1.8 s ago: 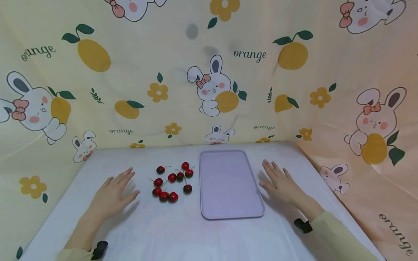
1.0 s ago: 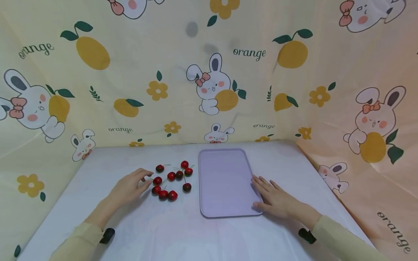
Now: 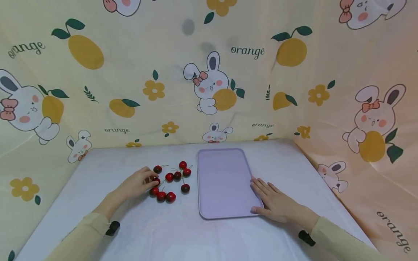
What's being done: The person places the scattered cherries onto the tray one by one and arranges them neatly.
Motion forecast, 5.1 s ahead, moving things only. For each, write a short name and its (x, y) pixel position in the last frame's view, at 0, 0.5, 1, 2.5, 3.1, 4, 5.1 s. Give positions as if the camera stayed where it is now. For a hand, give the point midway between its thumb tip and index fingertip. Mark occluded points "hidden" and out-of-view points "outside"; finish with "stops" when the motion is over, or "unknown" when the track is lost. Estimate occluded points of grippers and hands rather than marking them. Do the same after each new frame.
red cherry: (156, 182) (156, 182) (156, 182) (181, 162) (197, 161) (203, 160) (201, 162)
left hand: (162, 181) (163, 181) (163, 181) (188, 162) (202, 162) (208, 162) (207, 162)

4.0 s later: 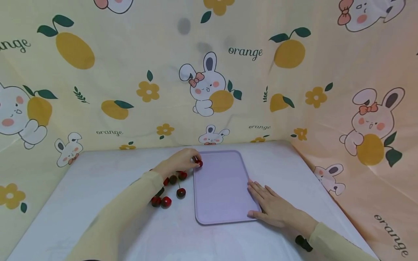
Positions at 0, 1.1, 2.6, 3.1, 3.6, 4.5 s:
left hand: (204, 164) (203, 164) (160, 162) (159, 169) (159, 172) (160, 173)

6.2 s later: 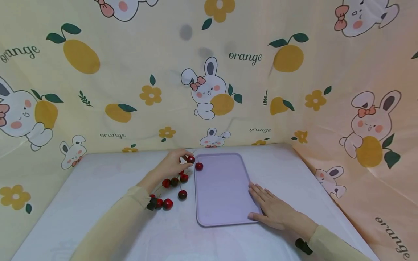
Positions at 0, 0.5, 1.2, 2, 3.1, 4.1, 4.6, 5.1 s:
dark red cherry: (191, 159) (202, 161) (210, 163) stops
left hand: (197, 161) (208, 162) (216, 165) (216, 168) (215, 166) (191, 162) (186, 172) (189, 178)

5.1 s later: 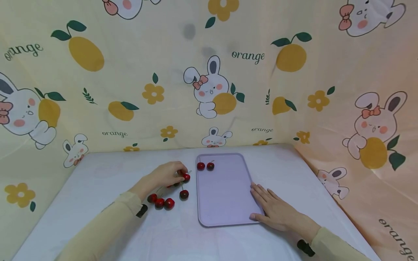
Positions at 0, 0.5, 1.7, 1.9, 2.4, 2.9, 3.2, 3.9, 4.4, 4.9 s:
red cherry: (186, 178) (186, 177) (187, 177) (188, 176) (189, 172) (196, 165) (204, 162) (215, 158) (219, 158) (220, 160)
left hand: (190, 177) (191, 179) (193, 179) (193, 178) (194, 174) (202, 167) (209, 164) (219, 159) (224, 159) (226, 162)

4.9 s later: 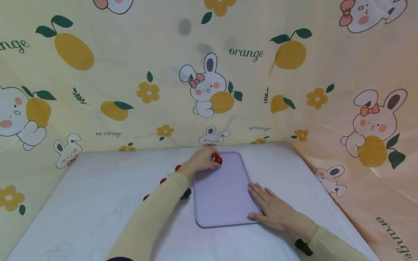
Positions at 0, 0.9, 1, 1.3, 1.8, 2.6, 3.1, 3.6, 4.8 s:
left hand: (223, 162) (223, 164) (223, 164) (223, 164) (223, 161) (205, 157) (187, 166) (178, 174) (178, 182)

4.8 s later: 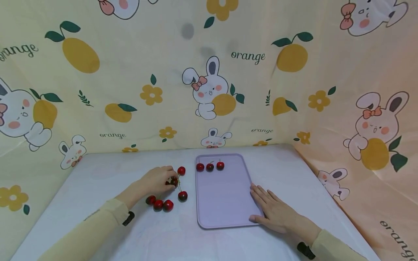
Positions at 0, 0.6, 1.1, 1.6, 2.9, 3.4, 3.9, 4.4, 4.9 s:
dark red cherry: (174, 181) (176, 175) (187, 166) (208, 160) (229, 160) (230, 163) stops
left hand: (181, 184) (181, 177) (192, 167) (213, 161) (234, 160) (235, 164) stops

